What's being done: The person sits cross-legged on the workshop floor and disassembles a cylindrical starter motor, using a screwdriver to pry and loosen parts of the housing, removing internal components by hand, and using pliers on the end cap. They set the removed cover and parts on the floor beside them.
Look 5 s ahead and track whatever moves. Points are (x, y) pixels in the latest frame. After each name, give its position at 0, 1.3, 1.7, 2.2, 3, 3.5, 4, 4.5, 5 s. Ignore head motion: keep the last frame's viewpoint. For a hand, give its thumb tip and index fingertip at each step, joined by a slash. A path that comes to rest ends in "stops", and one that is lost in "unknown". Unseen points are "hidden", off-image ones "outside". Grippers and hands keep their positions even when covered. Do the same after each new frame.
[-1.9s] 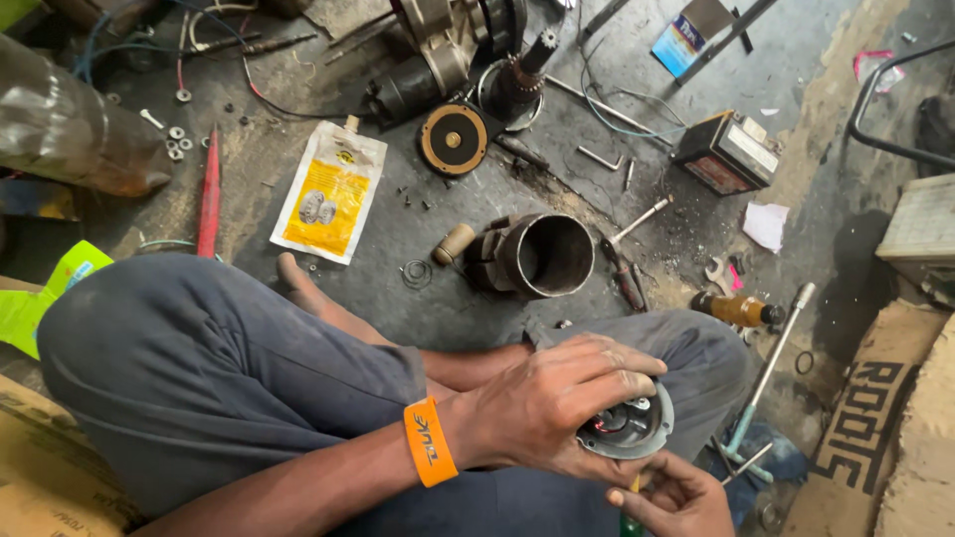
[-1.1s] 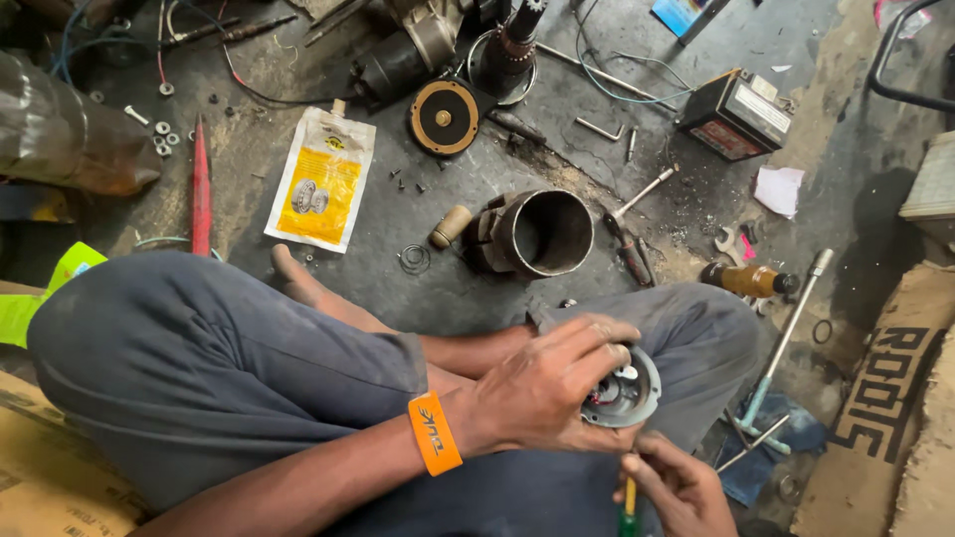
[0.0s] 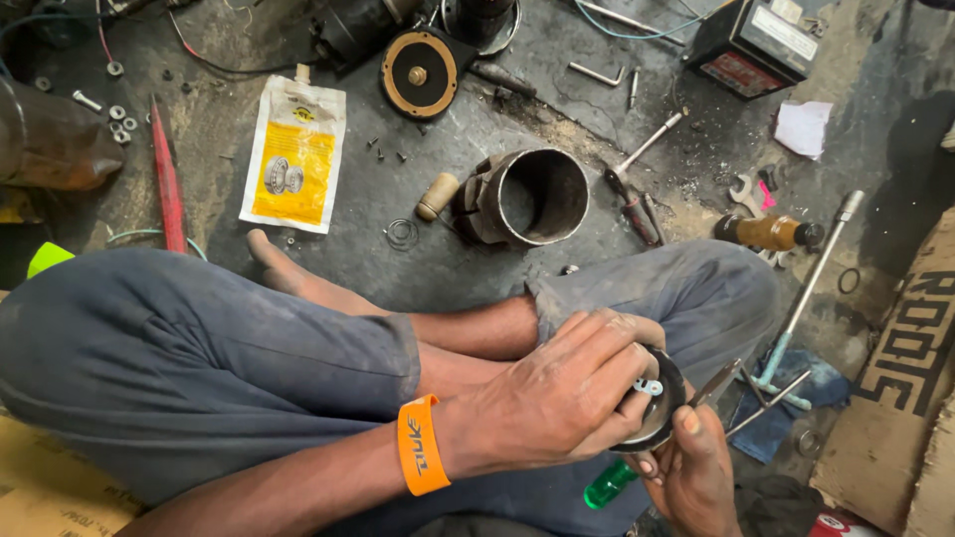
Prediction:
round dark metal end cap: (645, 398) (590, 315) (592, 327) (596, 333) (600, 345) (606, 364) (628, 392) (642, 404) (646, 409)
green and yellow screwdriver: (660, 439) (737, 418) (722, 423) (708, 431) (670, 453) (677, 472) (679, 461) (682, 479) (694, 474)
left hand: (638, 400)/(642, 371) (603, 290)/(621, 294) (602, 306)/(613, 294) (609, 317)/(618, 307) (612, 343)/(614, 338) (616, 351)/(621, 347) (635, 389)/(639, 366) (645, 401)/(647, 373) (643, 411)/(641, 381)
right hand: (694, 406)/(636, 380) (792, 448)/(765, 458) (794, 490)/(760, 458) (767, 492)/(726, 463) (700, 493)/(673, 476) (671, 508)/(666, 482) (684, 481)/(671, 448) (682, 473)/(682, 435) (671, 475)/(696, 464)

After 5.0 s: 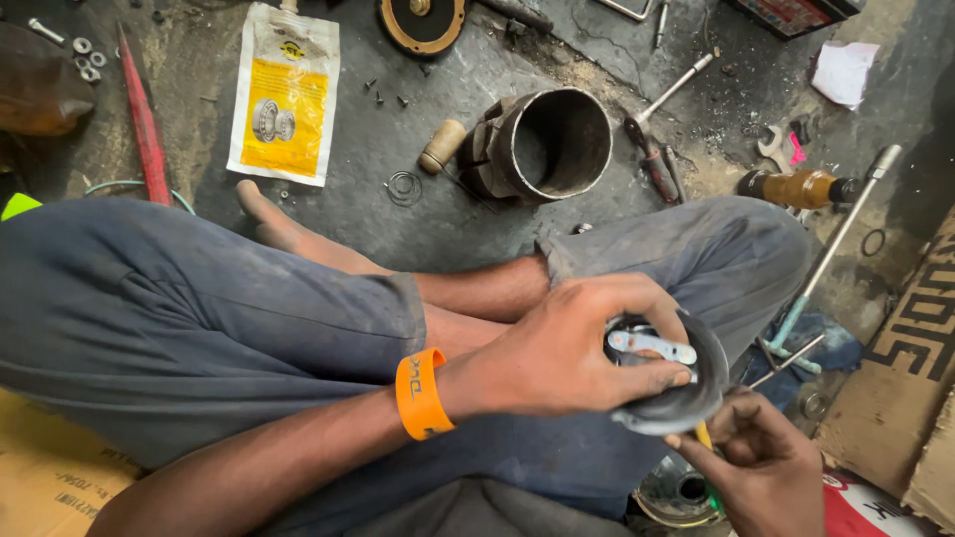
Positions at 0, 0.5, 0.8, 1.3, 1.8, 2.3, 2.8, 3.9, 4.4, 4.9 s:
round dark metal end cap: (667, 373) (614, 317) (617, 322) (613, 326) (613, 327) (637, 353) (649, 360) (632, 308) (506, 32) (592, 179)
green and yellow screwdriver: (703, 436) (702, 418) (698, 420) (709, 411) (672, 403) (675, 443) (658, 447) (681, 419) (570, 310) (539, 375)
small metal screw: (661, 261) (661, 261) (658, 327) hidden hidden hidden hidden (648, 349) (559, 294) (484, 248)
left hand: (665, 374)/(662, 343) (622, 296)/(634, 307) (628, 305)/(636, 311) (631, 319)/(628, 320) (626, 321)/(619, 324) (646, 351)/(649, 339) (655, 367)/(661, 348) (649, 288)/(662, 282) (483, 2)/outside (583, 174)/(579, 132)
right hand: (679, 437)/(705, 426) (719, 451)/(704, 409) (712, 446)/(688, 415) (691, 414)/(700, 390) (667, 421)/(669, 396) (672, 421)/(654, 390) (644, 416)/(654, 389) (663, 356)/(654, 345) (431, 206)/(446, 196) (513, 444)/(501, 408)

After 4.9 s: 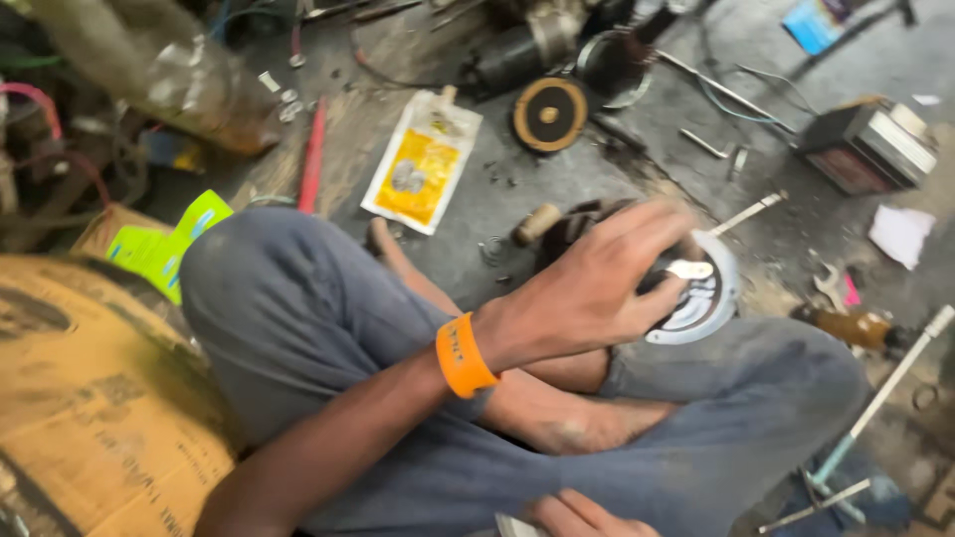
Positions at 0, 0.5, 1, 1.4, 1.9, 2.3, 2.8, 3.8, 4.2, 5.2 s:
round dark metal end cap: (686, 289) (684, 328) (658, 328) (654, 330) (655, 335) (664, 337) (677, 345) (607, 362) (615, 364) (588, 199)
green and yellow screwdriver: (583, 454) (541, 508) stops
small metal screw: (562, 330) (505, 279) (505, 279) (505, 279) (505, 279) (505, 279) (505, 279) (505, 279) hidden hidden
left hand: (679, 284)/(682, 250) (685, 331)/(681, 293) (667, 334)/(658, 301) (657, 333)/(653, 303) (643, 331)/(651, 312) (659, 329)/(672, 309) (695, 312)/(687, 296) (614, 317)/(629, 345) (633, 320)/(629, 350) (566, 142)/(594, 151)
right hand: (539, 525)/(532, 484) (654, 447)/(655, 420) (691, 333)/(675, 292) (696, 328)/(666, 294) (703, 319)/(658, 300) (716, 327)/(681, 300) (734, 338)/(706, 307) (624, 516)/(632, 489) (665, 434)/(673, 418) outside

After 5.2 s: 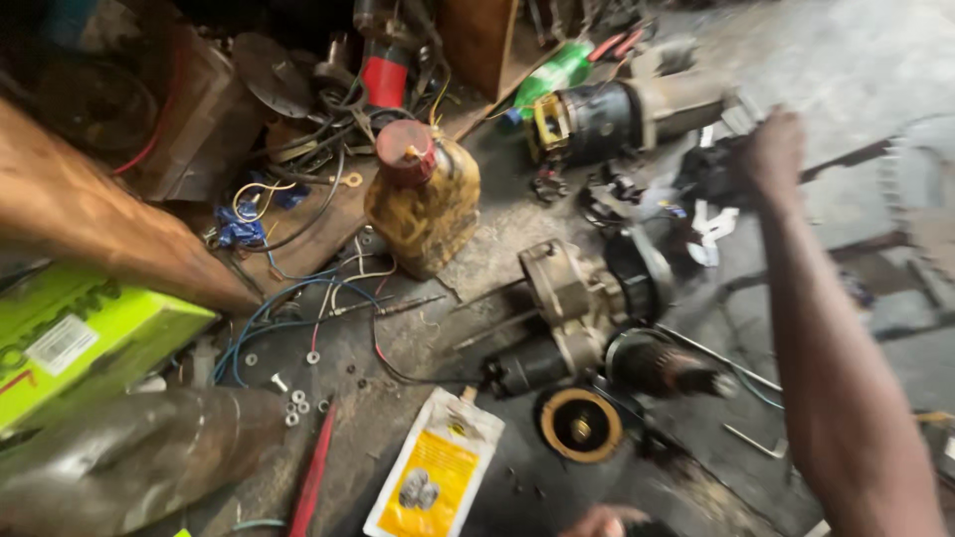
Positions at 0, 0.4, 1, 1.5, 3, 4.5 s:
round dark metal end cap: (645, 528) (649, 528) (657, 528) outside outside outside
left hand: (610, 448)/(642, 454) (604, 454)/(636, 458) (592, 446)/(628, 447) (595, 508)/(649, 511) outside outside

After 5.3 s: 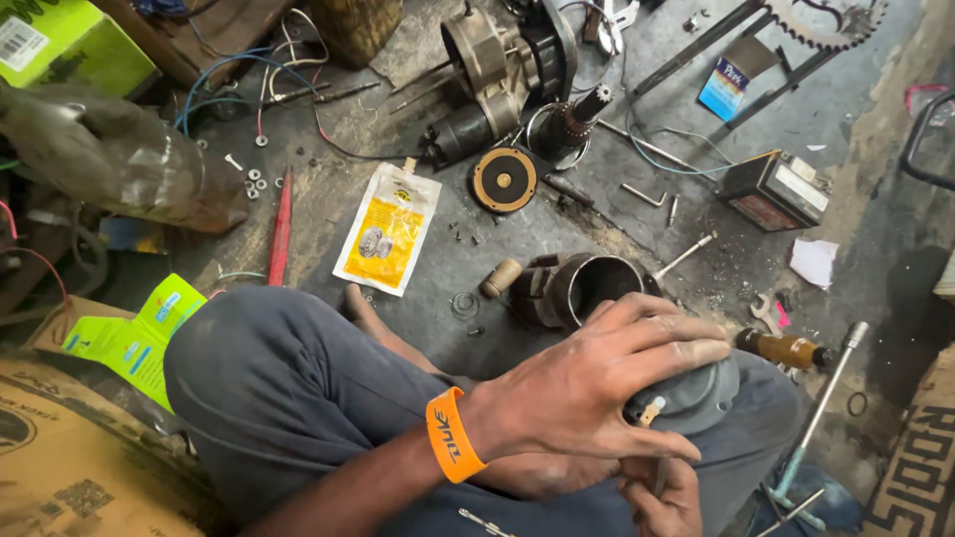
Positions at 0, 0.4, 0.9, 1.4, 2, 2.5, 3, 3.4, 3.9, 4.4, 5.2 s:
round dark metal end cap: (689, 388) (674, 381) (612, 314) (616, 330) (626, 347) (623, 346) (616, 347) (605, 333) stops
steel pliers: (657, 470) (655, 474) (650, 410) (658, 416) (656, 391) (650, 402) (643, 400) (627, 377) (622, 370) (620, 373) (615, 390)
left hand: (687, 455)/(715, 350) (670, 442)/(712, 346) (613, 293)/(643, 281) (592, 276)/(636, 292) (639, 326)/(668, 329) (651, 345)/(669, 331) (644, 347)/(658, 331) (630, 316)/(639, 318) (626, 311)/(632, 318) (633, 318)/(632, 317) (640, 332)/(632, 325)
right hand: (628, 487)/(625, 448) (636, 489)/(629, 446) (655, 515)/(623, 447) (691, 536)/(644, 470) (687, 531)/(652, 441) outside/(634, 459) outside/(630, 484) outside/(622, 464) (677, 528)/(613, 443) (662, 527)/(600, 432) (627, 529)/(578, 425)

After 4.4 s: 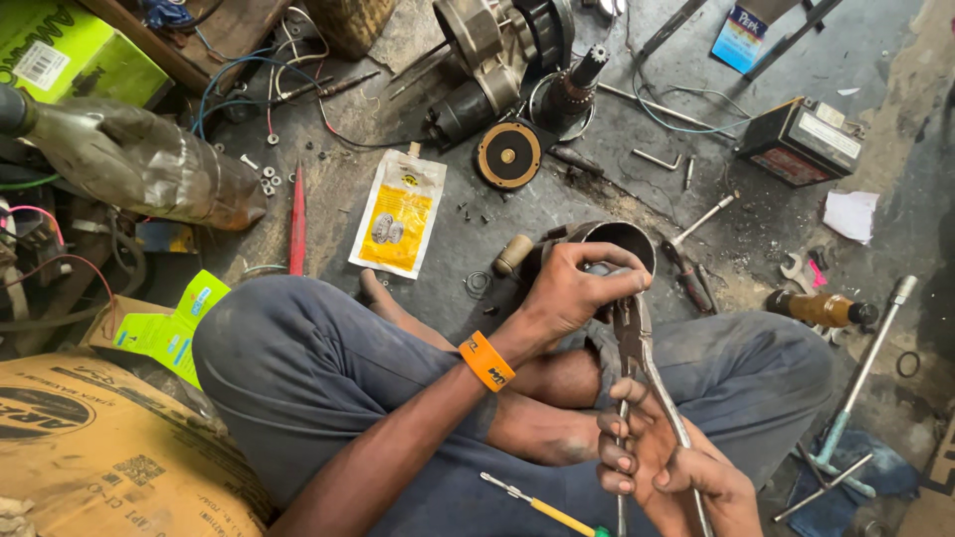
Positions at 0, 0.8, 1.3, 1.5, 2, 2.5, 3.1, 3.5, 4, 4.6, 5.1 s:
round dark metal end cap: (606, 295) (610, 301) (628, 311) (633, 325) (637, 325) (578, 243) (554, 240) (517, 196) (531, 202) (558, 218) (565, 226)
steel pliers: (634, 337) (633, 356) (675, 447) (625, 468) (608, 440) stops
left hand: (644, 281)/(644, 280) (652, 294)/(645, 289) (614, 248)/(663, 283) (616, 256)/(656, 287) (616, 251)/(645, 268) (537, 185)/(566, 187) (517, 195)/(545, 201) (490, 165)/(528, 166) (490, 171)/(516, 172) (519, 173)/(545, 179) (531, 181)/(554, 192)
right hand: (682, 486)/(617, 397) (649, 491)/(598, 393) (675, 512)/(687, 466) (658, 515)/(660, 488) (645, 526)/(643, 474) (686, 402)/(696, 368) (620, 313)/(623, 295) (585, 332)/(603, 306) (606, 323)/(611, 296) (632, 293)/(631, 281) (633, 280)/(642, 262)

